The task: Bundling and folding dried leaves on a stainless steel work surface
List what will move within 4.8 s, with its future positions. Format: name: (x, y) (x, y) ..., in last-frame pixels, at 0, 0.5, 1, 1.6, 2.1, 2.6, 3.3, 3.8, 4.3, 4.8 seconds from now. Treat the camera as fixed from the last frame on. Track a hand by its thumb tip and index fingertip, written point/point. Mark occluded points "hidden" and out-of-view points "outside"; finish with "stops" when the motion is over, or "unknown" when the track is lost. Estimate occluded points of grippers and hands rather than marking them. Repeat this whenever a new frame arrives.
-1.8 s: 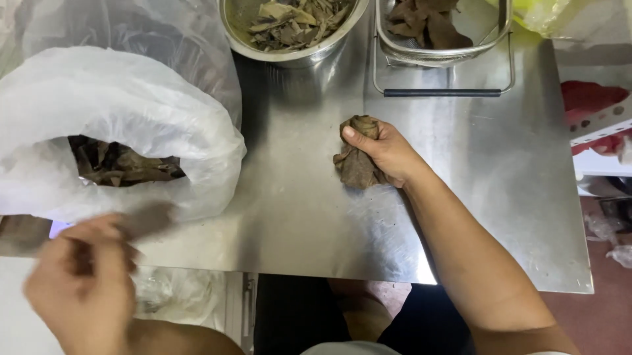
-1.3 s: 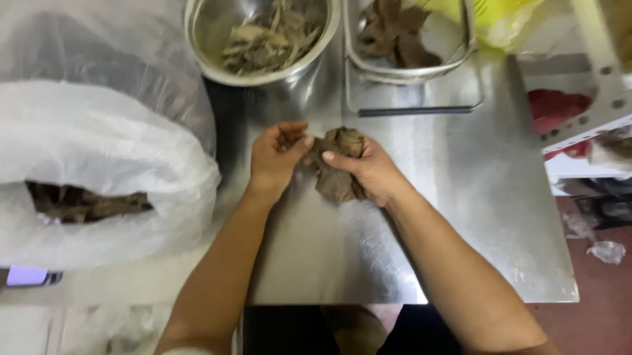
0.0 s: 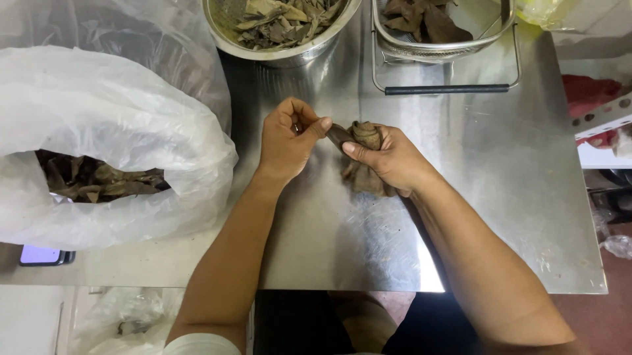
crumpled brown rag: (367, 164) (376, 124) (355, 146) (352, 159) (355, 165) (367, 141) (368, 169) (369, 169) (369, 189) (357, 148)
dark brown dried leaf: (339, 136) (330, 142) (339, 151) (337, 139) (337, 136) (340, 148) (342, 146) (340, 138) (375, 185) (338, 144)
left hand: (329, 120)/(314, 119) (325, 126)/(308, 112) (345, 132)/(341, 130) (331, 118)/(329, 124) (327, 113)/(324, 120) (330, 122)/(327, 127) (334, 122)/(332, 127) (322, 126)/(327, 103) (341, 163)/(343, 139) (345, 142)/(338, 143)
right hand: (346, 149)/(348, 142) (338, 152)/(368, 111) (338, 152)/(345, 128) (341, 149)/(342, 135) (333, 155)/(336, 147) (354, 134)/(363, 122) (343, 142)/(350, 150) (346, 149)/(349, 162) (342, 160)/(350, 179) (340, 147)/(344, 125)

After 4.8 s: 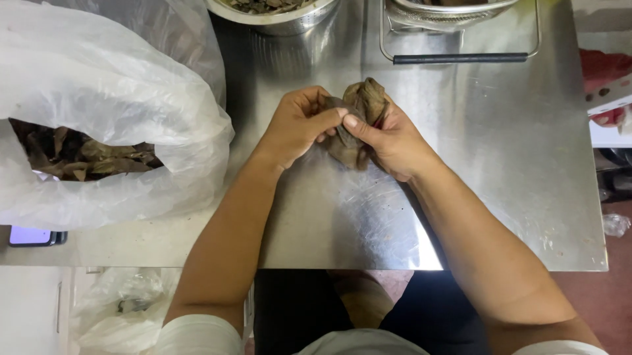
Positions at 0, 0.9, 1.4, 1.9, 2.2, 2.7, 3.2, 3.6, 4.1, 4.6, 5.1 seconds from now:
crumpled brown rag: (359, 120) (363, 127) (368, 129) (365, 133) (372, 142) (373, 153) (366, 152) (360, 150) (362, 149) (367, 126) (381, 114)
dark brown dried leaf: (339, 116) (343, 106) (341, 101) (346, 113) (345, 121) outside hidden hidden hidden hidden hidden
narrow dark dried leaf: hidden hidden hidden hidden hidden hidden hidden hidden (82, 141) (347, 102) (341, 110)
left hand: (346, 115)/(339, 116) (342, 98)/(326, 101) (337, 93)/(324, 96) (341, 99)/(336, 108) (332, 96)/(331, 103) outside/(359, 3) (367, 23)/(367, 14) (137, 161)/(137, 161) (59, 125)/(51, 121) (349, 110)/(345, 94) (343, 121)/(345, 98)
right hand: (341, 120)/(346, 96) (343, 114)/(348, 103) (352, 102)/(356, 105) (347, 115)/(348, 108) (350, 113)/(351, 123) (337, 134)/(357, 144) (333, 135)/(339, 135) (336, 134)/(335, 131) (336, 133)/(336, 130) (350, 95)/(347, 90) (364, 95)/(371, 84)

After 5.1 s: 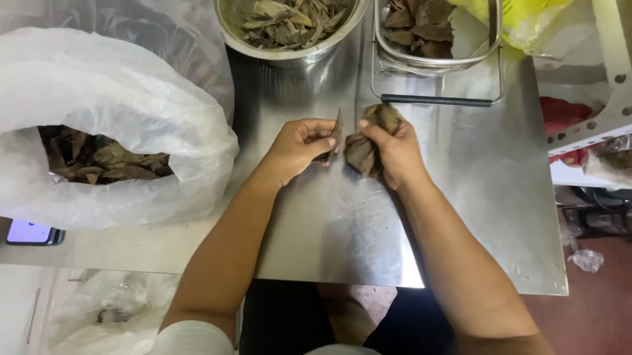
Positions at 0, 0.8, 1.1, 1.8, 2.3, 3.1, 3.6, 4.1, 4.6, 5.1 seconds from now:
crumpled brown rag: (370, 142) (363, 146) (363, 146) (363, 146) (368, 144) (370, 148) (365, 140) (366, 145) (372, 147) (369, 158)
narrow dark dried leaf: (336, 136) (343, 138) (345, 142) (334, 144) (349, 143) (348, 140) (339, 149) (342, 135) (350, 128) (348, 140)
left hand: (337, 145)/(339, 125) (335, 132)/(341, 130) (333, 145)/(341, 132) (350, 148)/(342, 145) (345, 133)/(342, 142) (343, 134)/(343, 135) (351, 149)/(345, 142) (327, 124)/(329, 124) (324, 134)/(335, 127) (338, 132)/(333, 126)
right hand: (356, 124)/(363, 116) (345, 139)/(356, 124) (350, 145)/(357, 125) (342, 140)/(356, 129) (356, 127)/(361, 122) (356, 122)/(360, 124) (354, 129)/(358, 121) (353, 133)/(360, 124) (371, 125)/(370, 124) (358, 142)/(358, 139)

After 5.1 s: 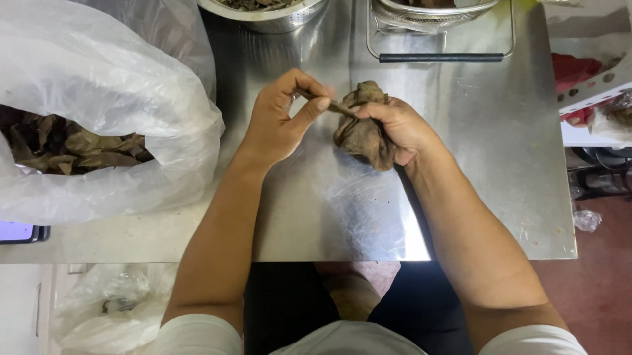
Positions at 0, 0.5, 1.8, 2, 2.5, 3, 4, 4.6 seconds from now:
crumpled brown rag: (365, 128) (353, 114) (355, 144) (361, 146) (348, 125) (349, 140) (353, 118) (377, 110)
narrow dark dried leaf: (341, 108) (334, 118) (326, 112) (324, 113) (332, 137) (327, 118) (333, 118) (358, 113)
left hand: (329, 99)/(324, 93) (345, 117)/(345, 103) (321, 85)/(312, 85) (317, 82)/(308, 83) (343, 105)/(334, 101) (331, 92)/(323, 92) (343, 102)/(338, 85) (354, 127)/(369, 116)
right hand: (353, 110)/(352, 108) (337, 108)/(340, 81) (332, 137)/(331, 126) (332, 131)/(333, 128) (331, 131)/(335, 94) (326, 137)/(328, 119) (340, 118)/(342, 96) (363, 88)/(366, 92)

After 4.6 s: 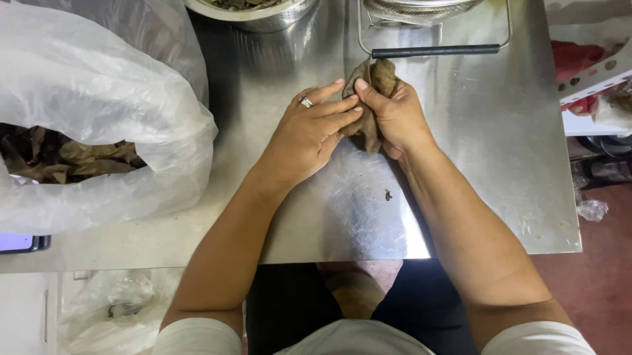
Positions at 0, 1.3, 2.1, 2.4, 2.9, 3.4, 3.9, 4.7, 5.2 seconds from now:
crumpled brown rag: (371, 106) (354, 137) (349, 136) (346, 143) (340, 138) (337, 140) (333, 143) (364, 84) (364, 101)
narrow dark dried leaf: (352, 110) (324, 106) (304, 38) hidden hidden hidden hidden hidden hidden
olive-brown dried leaf: hidden hidden hidden hidden hidden hidden (29, 191) (344, 114) (340, 113)
left hand: (348, 126)/(363, 114) (315, 85)/(316, 104) (269, 17)/(269, 21) outside (221, 190)/(218, 193) (67, 109)/(58, 105) (69, 185)/(70, 217) (344, 112)/(339, 101) (334, 119)/(332, 106)
right hand: (356, 85)/(359, 89) (321, 121)/(326, 115) (327, 110)/(334, 125) (319, 124)/(320, 121) (320, 122)/(318, 109) (326, 122)/(324, 109) (321, 123)/(319, 116) (343, 91)/(359, 73) (347, 84)/(356, 72)

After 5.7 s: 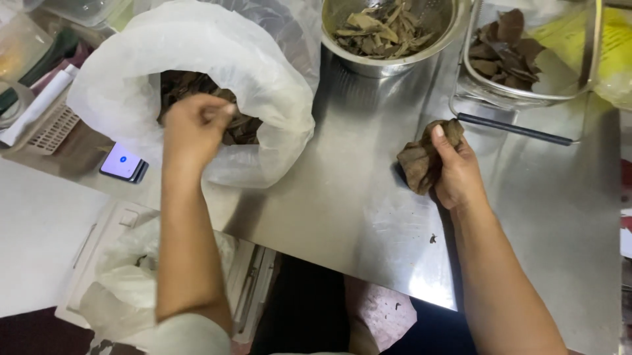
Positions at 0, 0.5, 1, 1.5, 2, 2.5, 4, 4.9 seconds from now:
crumpled brown rag: (425, 158) (423, 160) (423, 159) (433, 155) (443, 156) (433, 158) (459, 148) (437, 155)
tan-brown dried leaf: hidden hidden (327, 147) (409, 146) (413, 149) (413, 145) (438, 164) (419, 126)
left hand: (225, 104)/(219, 102) (205, 61)/(206, 47) (330, 159)/(329, 131) (417, 155)/(429, 126) (417, 155)/(427, 135) (408, 129)/(412, 135) (435, 182)/(435, 194) (422, 138)/(418, 129)
right hand: (431, 128)/(431, 126) (427, 133)/(431, 127) (426, 134)/(430, 127) (421, 136)/(433, 126) (435, 133)/(448, 130) (419, 143)/(433, 133) (444, 130)/(453, 127) (416, 150)/(432, 131)

